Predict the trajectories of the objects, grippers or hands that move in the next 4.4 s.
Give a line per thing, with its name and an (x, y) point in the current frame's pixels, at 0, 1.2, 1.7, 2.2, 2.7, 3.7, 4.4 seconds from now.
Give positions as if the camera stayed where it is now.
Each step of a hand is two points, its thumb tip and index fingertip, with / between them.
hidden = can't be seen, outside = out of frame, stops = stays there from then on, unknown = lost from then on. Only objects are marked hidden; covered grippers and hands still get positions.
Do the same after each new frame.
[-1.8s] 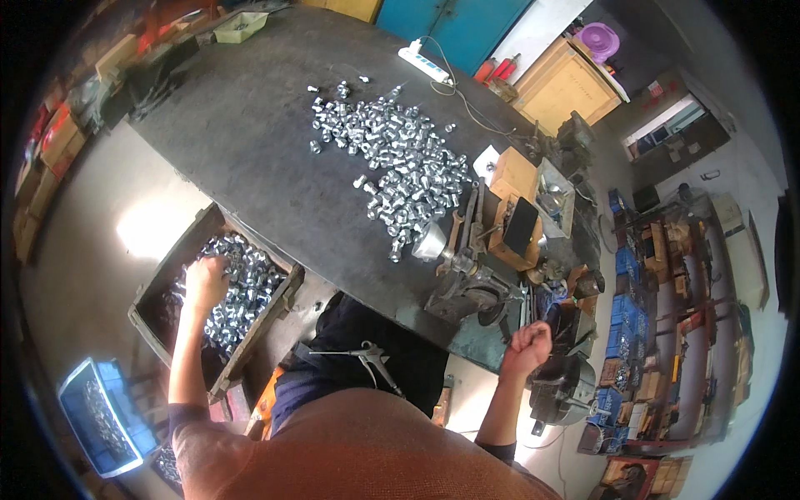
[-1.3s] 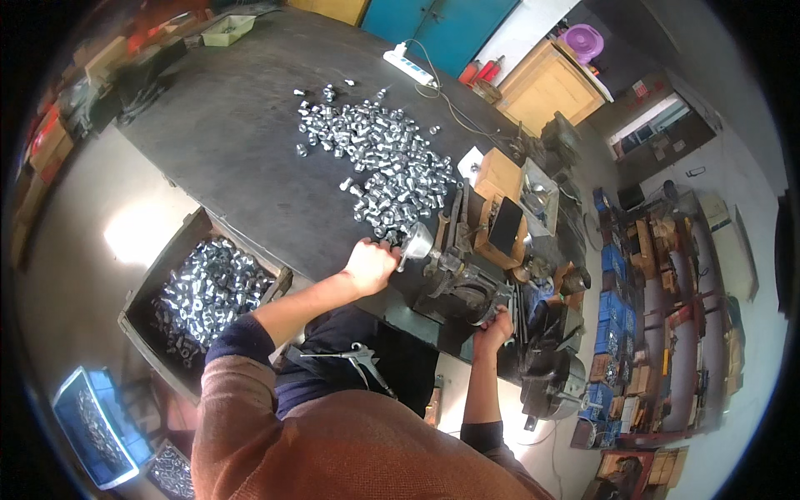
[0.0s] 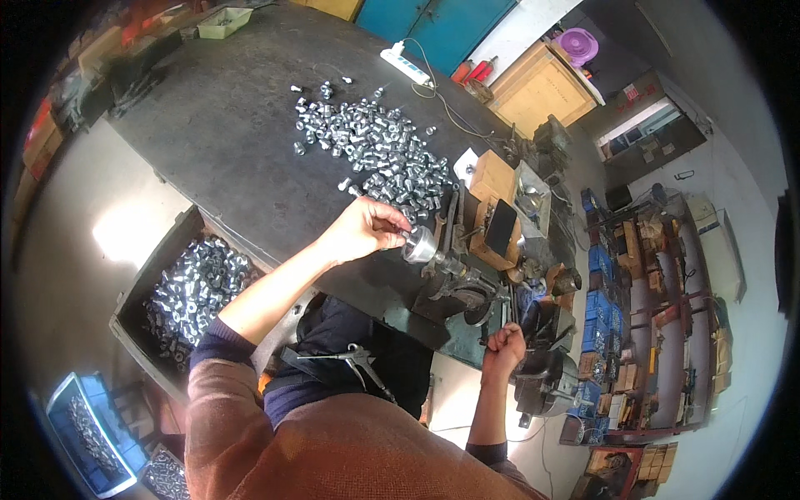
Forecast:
silver air blow gun: (356, 359) (356, 359) (356, 359) (382, 344) (463, 170) (484, 225) (391, 374)
small silver metal fitting: (406, 235) (406, 237) (371, 236) (226, 288) hidden hidden hidden
left hand: (403, 239)/(410, 231) (406, 232)/(408, 227) (366, 228)/(367, 225) (236, 293)/(235, 280) (291, 311)/(294, 296) (323, 314)/(327, 300) (309, 309)/(313, 297)
right hand: (512, 328)/(508, 328) (538, 286)/(535, 282) (453, 361)/(450, 346) (400, 371)/(390, 350) (491, 199)/(493, 206) (505, 246)/(510, 255) (399, 398)/(393, 386)

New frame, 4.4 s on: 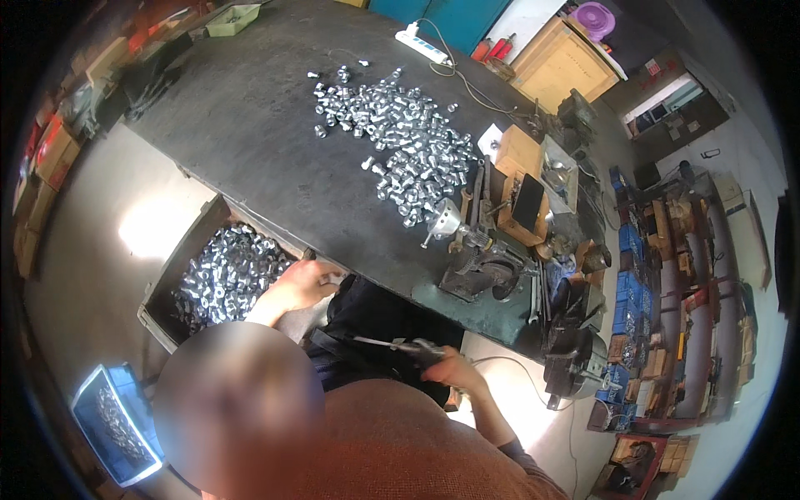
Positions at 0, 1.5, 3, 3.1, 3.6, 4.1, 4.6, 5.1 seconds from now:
silver air blow gun: (419, 351) (391, 322) stops
small silver metal fitting: hidden (434, 210) (433, 210) (434, 210) (430, 210) (297, 244) hidden hidden
left hand: (336, 288)/(340, 276) (429, 213)/(436, 207) (438, 208)/(438, 209) (438, 206)/(437, 209) (430, 203)/(430, 208) (295, 240)/(294, 240) (398, 218)/(388, 209) (402, 242)/(401, 232)
right hand: (427, 377)/(422, 365) (543, 291)/(534, 282) (535, 254)/(530, 248) (545, 248)/(540, 243) (530, 292)/(524, 288) (561, 299)/(558, 298) (528, 276)/(525, 274) (524, 293)/(518, 291)

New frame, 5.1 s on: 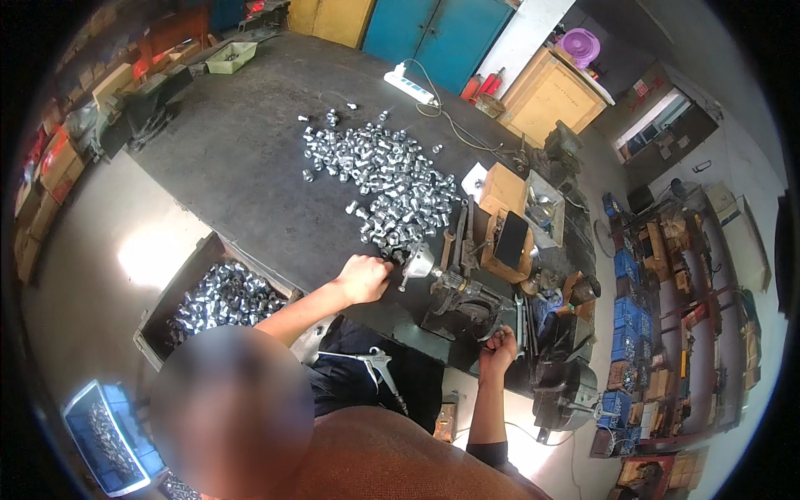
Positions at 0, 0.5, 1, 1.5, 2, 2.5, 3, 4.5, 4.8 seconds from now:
small silver metal fitting: (390, 260) (388, 266) (409, 254) (405, 250) (407, 252) (406, 254) (406, 254) (312, 278) hidden
left hand: (384, 283)/(384, 274) (389, 265)/(386, 261) (408, 252)/(411, 251) (408, 250)/(409, 255) (405, 253)/(409, 253) (404, 260)/(411, 250) (404, 259)/(412, 248) (308, 274)/(309, 272) (256, 293)/(253, 282)
right hand: (509, 330)/(503, 328) (511, 333)/(506, 330) (515, 338)/(511, 336) (525, 337)/(520, 336) (533, 333)/(530, 332) (541, 323)/(535, 326) (512, 303)/(507, 299) (545, 299)/(540, 294) (520, 343)/(516, 345)

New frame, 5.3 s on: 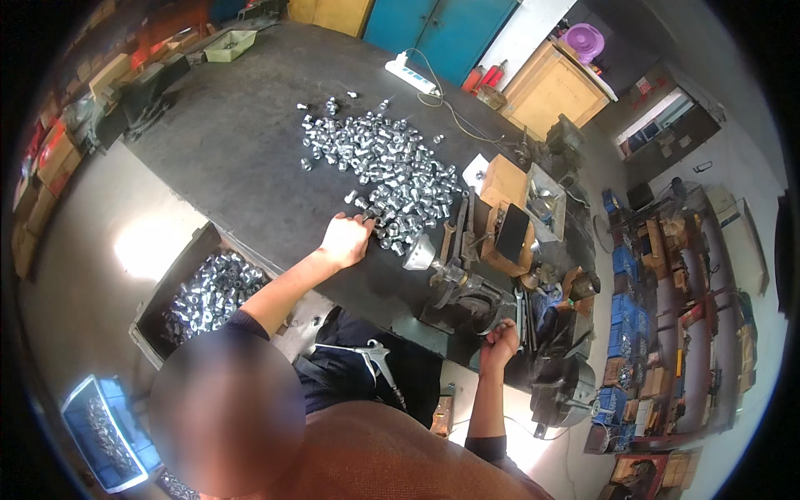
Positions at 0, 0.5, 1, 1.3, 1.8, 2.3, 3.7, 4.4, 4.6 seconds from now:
small silver metal fitting: (370, 221) (409, 246) (408, 246) (407, 248) (408, 248) (404, 247) hidden hidden hidden
small silver metal fitting: hidden hidden hidden hidden hidden hidden (380, 236) (410, 246) (407, 245)
left hand: (358, 240)/(361, 231) (400, 249)/(407, 240) (402, 253)/(411, 242) (403, 257)/(411, 243) (407, 254)/(413, 245) (401, 245)/(405, 240) (379, 258)/(379, 245) (402, 243)/(405, 238) (406, 244)/(407, 243)
right hand: (507, 324)/(504, 321) (510, 327)/(506, 325) (528, 335)/(523, 336) (550, 286)/(545, 286) (509, 319)/(504, 315) (551, 320)/(544, 318) (509, 319)/(505, 316) (509, 328)/(506, 325) (517, 338)/(513, 336)

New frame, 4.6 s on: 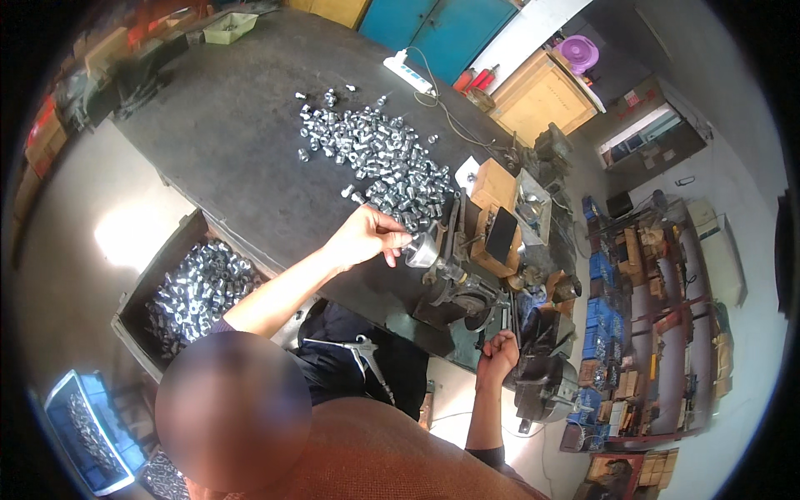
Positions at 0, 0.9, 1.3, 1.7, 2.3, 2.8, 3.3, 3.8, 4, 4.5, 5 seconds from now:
small silver metal fitting: (408, 241) (411, 245) (413, 244) (406, 244) (405, 246) (405, 242) (408, 244) (407, 242) (403, 242) (358, 244) hidden
left hand: (408, 240)/(407, 239) (411, 238)/(412, 239) (414, 236)/(414, 241) (408, 237)/(408, 243) (405, 237)/(406, 245) (403, 242)/(409, 239) (407, 248)/(414, 241) (413, 237)/(410, 246) (409, 230)/(395, 253) (355, 228)/(345, 251) (260, 280)/(254, 268)
right hand: (505, 336)/(502, 334) (506, 331)/(503, 330) (505, 328)/(503, 329) (502, 329)/(498, 329) (504, 331)/(501, 332) (523, 328)/(519, 330) (503, 294)/(499, 292) (516, 285)/(510, 281) (536, 316)/(531, 317) (526, 284)/(520, 281) (496, 323)/(493, 322)

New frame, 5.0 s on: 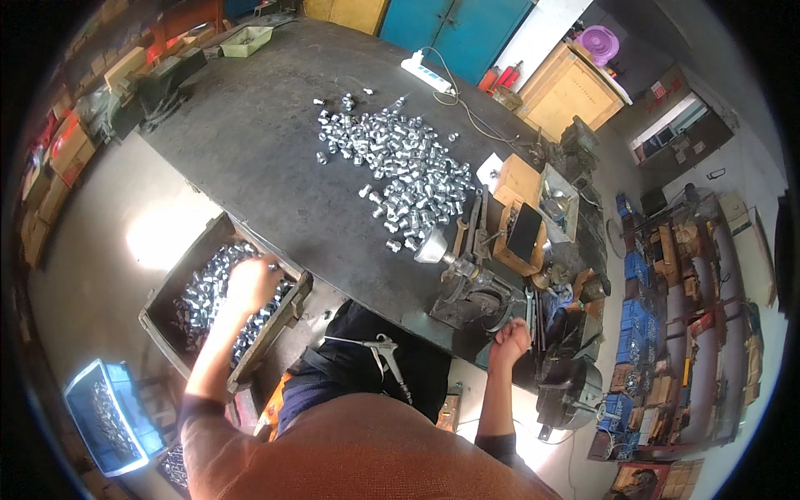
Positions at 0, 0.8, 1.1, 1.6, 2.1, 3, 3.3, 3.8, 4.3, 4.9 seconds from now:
left hand: (279, 278)/(274, 267) (409, 238)/(414, 232) (420, 234)/(424, 237) (421, 230)/(421, 242) (419, 236)/(420, 237) (422, 227)/(419, 233) (428, 229)/(423, 231) (427, 229)/(421, 234) (415, 224)/(412, 228) (241, 287)/(237, 276)
right hand: (517, 321)/(514, 320) (518, 321)/(514, 318) (520, 326)/(515, 324) (519, 312)/(515, 310) (560, 304)/(556, 306) (532, 280)/(523, 279) (517, 320)/(513, 316) (521, 325)/(517, 324) (555, 319)/(549, 318) (558, 309)/(552, 305)

